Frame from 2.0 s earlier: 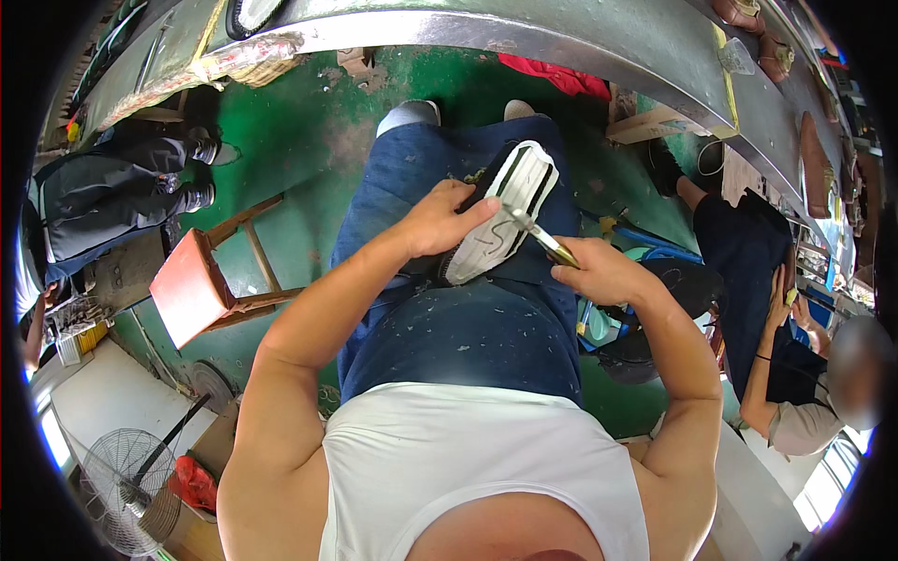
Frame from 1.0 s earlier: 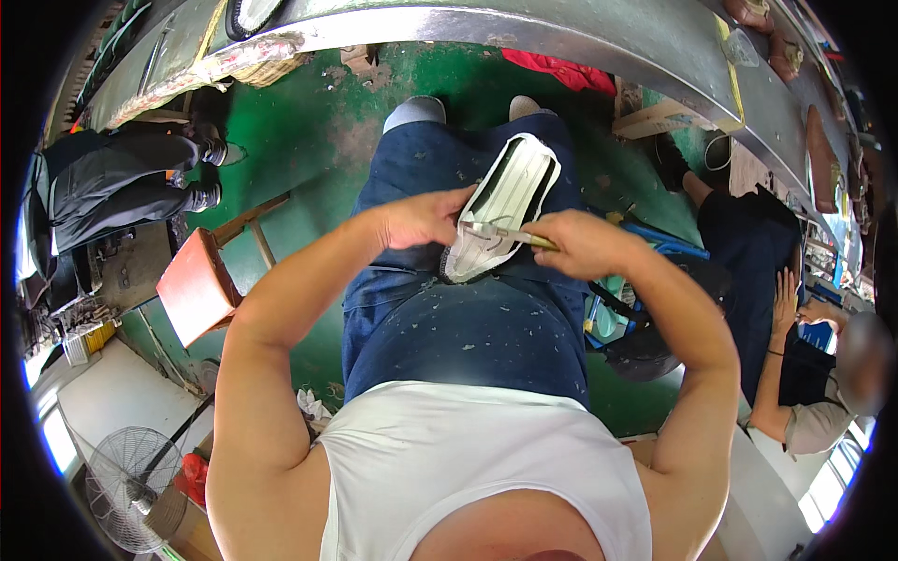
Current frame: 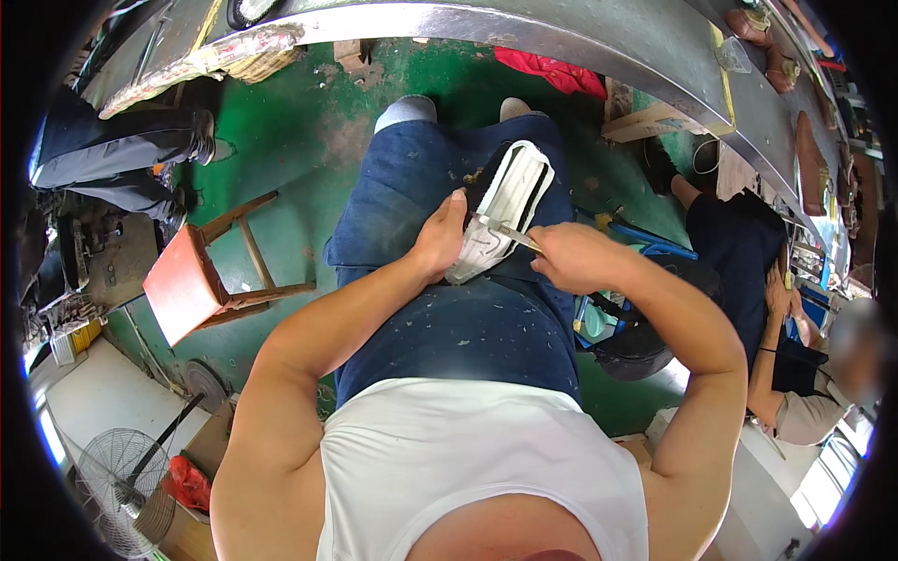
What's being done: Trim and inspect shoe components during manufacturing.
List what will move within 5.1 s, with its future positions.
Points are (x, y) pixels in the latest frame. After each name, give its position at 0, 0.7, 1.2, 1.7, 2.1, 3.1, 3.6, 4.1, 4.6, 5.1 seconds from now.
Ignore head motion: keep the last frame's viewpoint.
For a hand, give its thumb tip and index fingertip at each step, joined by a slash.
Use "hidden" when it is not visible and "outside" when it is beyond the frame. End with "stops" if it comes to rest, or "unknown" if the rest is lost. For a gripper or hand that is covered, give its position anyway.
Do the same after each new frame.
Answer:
metal lasting pliers with brass-colored handles: (516, 237) (547, 220) (542, 195) (553, 221) (584, 233) (526, 209) (544, 225) (562, 207) (518, 236) (523, 234)
black shoe with white insole on green last: (501, 209) (517, 209) (510, 206) (505, 204) (503, 189) (497, 206) stops
left hand: (457, 191)/(465, 190) (495, 221)/(510, 188) (497, 233)/(515, 194) (474, 252)/(473, 186) (554, 135)/(533, 124) (498, 167)/(507, 167) (511, 172)/(508, 173) (518, 184)/(517, 181) (518, 184)/(519, 186) (516, 177)/(517, 179)
right hand: (541, 265)/(547, 250) (558, 249)/(563, 231) (545, 214)/(559, 212) (545, 251)/(548, 250) (566, 262)/(566, 249) (524, 244)/(530, 244) (554, 244)/(539, 252) (567, 231)/(574, 241) (546, 261)/(550, 233) (537, 258)/(542, 240)

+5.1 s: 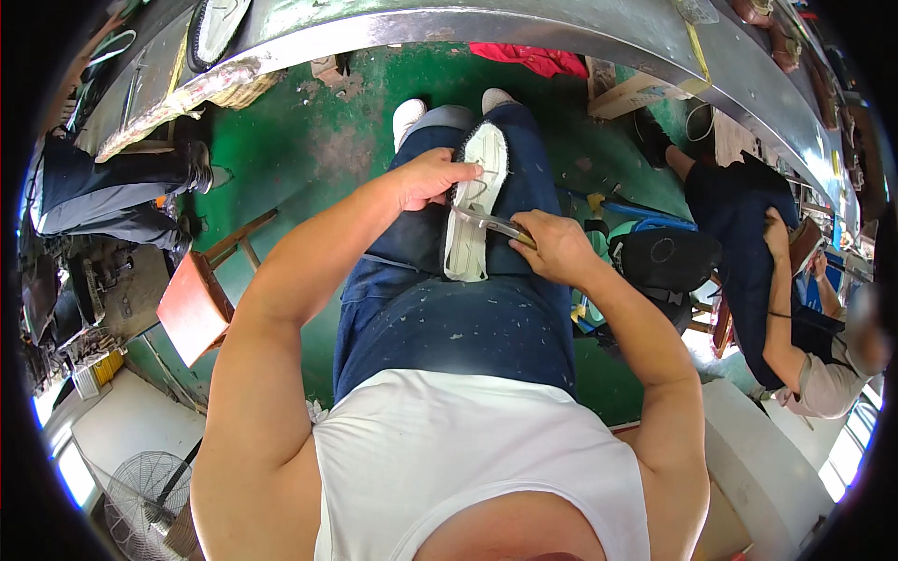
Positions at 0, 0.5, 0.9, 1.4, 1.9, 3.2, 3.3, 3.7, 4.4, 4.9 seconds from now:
metal lasting pliers with brass-colored handles: (498, 226) (517, 249) (509, 279) (504, 221) (523, 194) (536, 193) (532, 194) (522, 197) (460, 184) (467, 200)
black shoe with white insole on green last: (474, 202) (488, 206) (485, 206) (486, 206) (474, 199) outside outside hidden hidden hidden
black shoe on green last with rope loop: (217, 28) (217, 28) (217, 28) (217, 28) (217, 28) (226, 38) (233, 51) (429, 204) (424, 215) (427, 213)
left hand: (483, 170)/(487, 172) (490, 205)/(482, 174) (482, 214)/(474, 171) (478, 248)/(450, 175) (482, 186)/(453, 161) outside outside (425, 162)/(414, 116) (411, 164)/(411, 132) (418, 158)/(415, 130)
right hand: (515, 249)/(518, 230) (535, 270)/(539, 261) (535, 298)/(539, 288) (517, 235)/(527, 239) (530, 198)/(515, 222) (547, 196)/(520, 216) (544, 195)/(518, 215) (520, 234)/(514, 225) (472, 219)/(476, 212) (497, 240)/(499, 225)

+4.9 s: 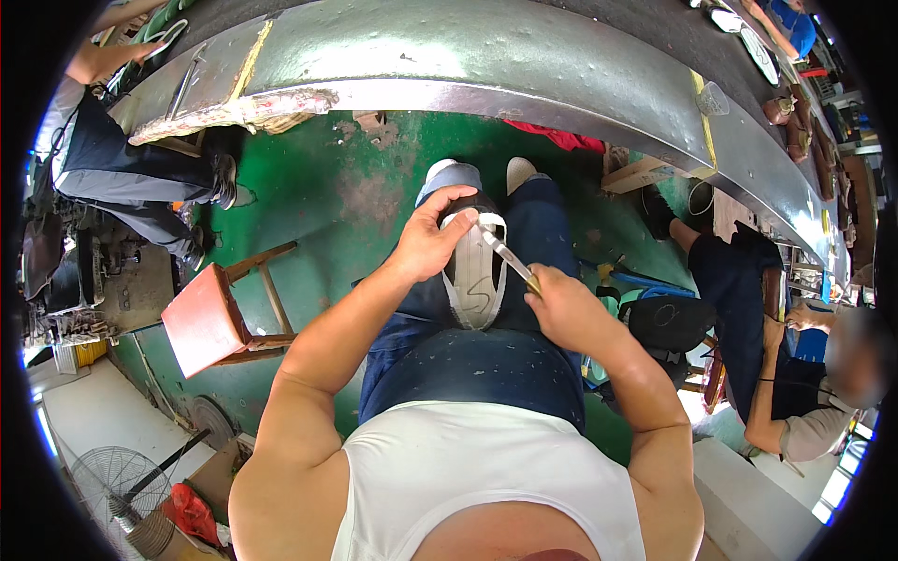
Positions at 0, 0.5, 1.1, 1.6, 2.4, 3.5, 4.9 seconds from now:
metal lasting pliers with brass-colored handles: (511, 259) (546, 243) (547, 240) (545, 298) (546, 259) (594, 269) (534, 273)
black shoe on green last with rope loop: (474, 266) (498, 293) (506, 259) (521, 261) (523, 258) (531, 231) (513, 260)
left hand: (475, 217)/(473, 191) (502, 326)/(506, 262) (481, 257)/(499, 239) (495, 297)/(499, 243) (501, 246)/(503, 226) (485, 259)/(503, 196) (517, 227)/(507, 222)
right hand: (534, 296)/(536, 283) (527, 276)/(525, 245) (515, 272)/(536, 262) (562, 324)/(564, 296) (561, 287)/(569, 257) (580, 287)/(577, 277) (525, 295)/(531, 303)

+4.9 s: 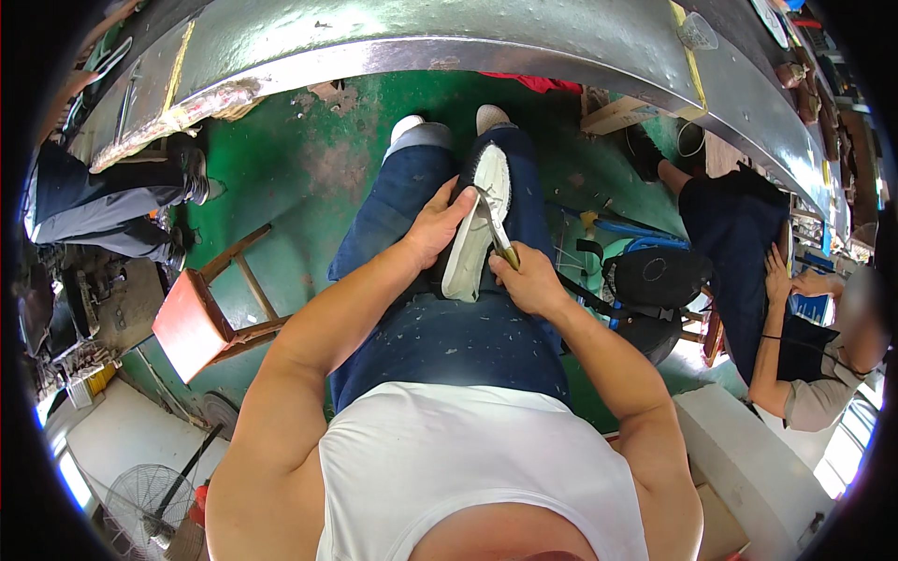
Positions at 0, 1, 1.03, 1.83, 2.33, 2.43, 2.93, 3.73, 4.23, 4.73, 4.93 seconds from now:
metal lasting pliers with brass-colored handles: (500, 234) (537, 195) (541, 202) (518, 275) (509, 291) (514, 292) (523, 205) outside outside outside outside
black shoe on green last with rope loop: (476, 222) (479, 228) (478, 226) (489, 228) (491, 225) (494, 226) (490, 226) outside outside stops
left hand: (474, 187)/(467, 180) (496, 203)/(476, 193) (496, 202)/(477, 193) (494, 219)/(476, 181) (488, 232)/(461, 180) (483, 249)/(458, 193) (478, 269)/(454, 202) outside outside outside outside
right hand: (491, 260)/(501, 267) (540, 217)/(550, 233) (543, 228)/(554, 243) (526, 299)/(536, 293) (525, 313)/(539, 313) (529, 305)/(532, 321) (535, 228)/(535, 244) outside outside outside outside

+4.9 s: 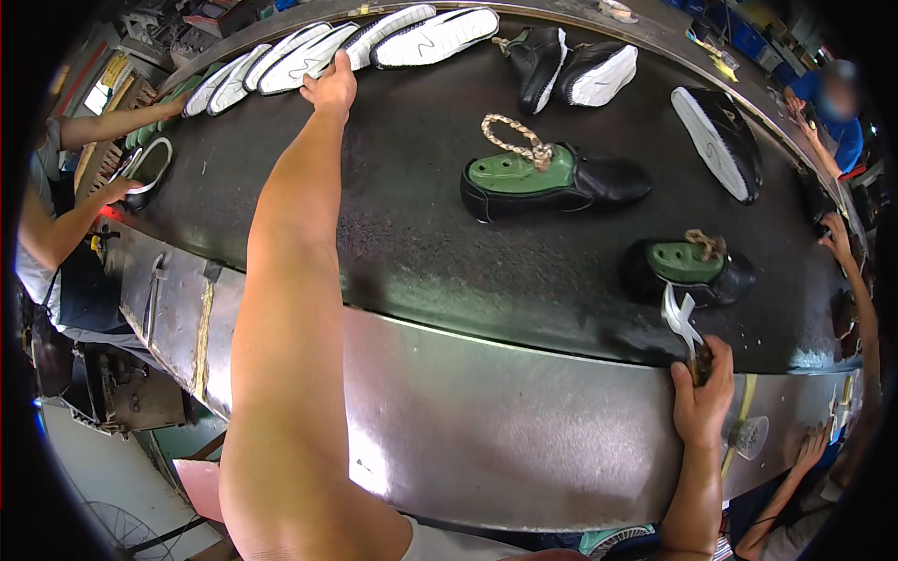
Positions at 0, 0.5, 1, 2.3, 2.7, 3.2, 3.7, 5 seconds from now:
metal lasting pliers with brass-colored handles: (686, 331) (677, 335) (662, 309) outside outside (467, 552) outside (490, 555)
black shoe with ribbed white insole: (435, 38) (442, 37) (280, 332) outside outside outside outside outside
black shoe with ribbed white insole: (382, 35) (394, 27) (235, 249) (238, 500) stops
left hand: (342, 52)/(336, 60) (407, 52)/(384, 61) (255, 270)/(237, 282) outside/(443, 537) outside/(439, 543) (433, 544)/(440, 524) (432, 528)/(438, 506) (452, 543)/(471, 526)
right hand: (677, 368)/(705, 340) (668, 369)/(700, 339) (657, 342)/(688, 315) outside outside outside/(474, 557) outside outside/(503, 560)

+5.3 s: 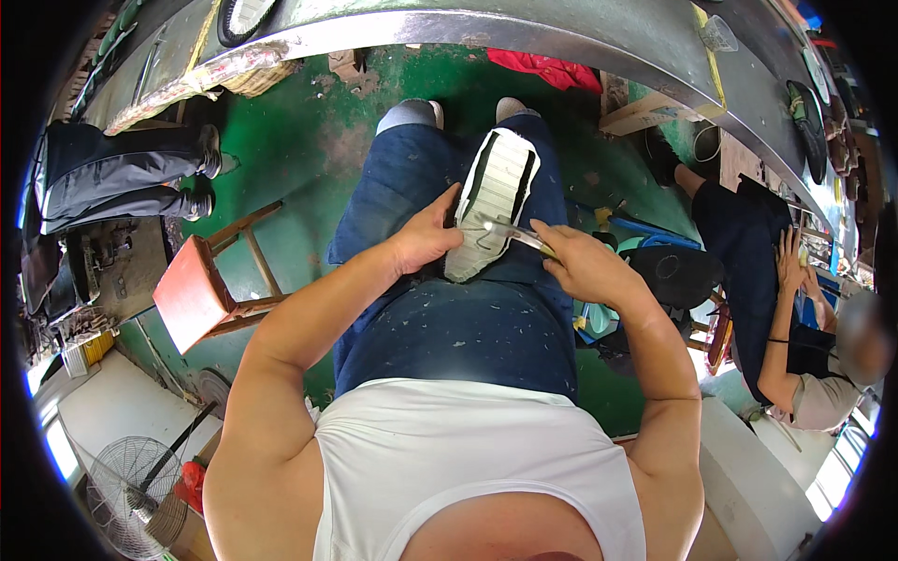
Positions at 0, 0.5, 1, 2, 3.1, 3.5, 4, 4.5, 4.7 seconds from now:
metal lasting pliers with brass-colored handles: (522, 237) (504, 238) (533, 204) (555, 198) (544, 226) (518, 209) (536, 227) (536, 172) (531, 179)
left hand: (463, 240)/(473, 183) (456, 191)/(465, 184) (481, 203)/(482, 172) (476, 240)/(466, 173) (481, 144)/(505, 167) (471, 174)/(493, 179) (508, 177)/(509, 169) (509, 180)/(503, 175) (508, 183)/(501, 175)
right hand: (547, 262)/(538, 225) (526, 261)/(528, 242) (551, 228)/(554, 203) (552, 223)/(553, 213) (554, 260)/(556, 232) (535, 243)/(546, 231) (543, 251)/(524, 255) (543, 191)/(555, 209) (543, 200)/(557, 213)

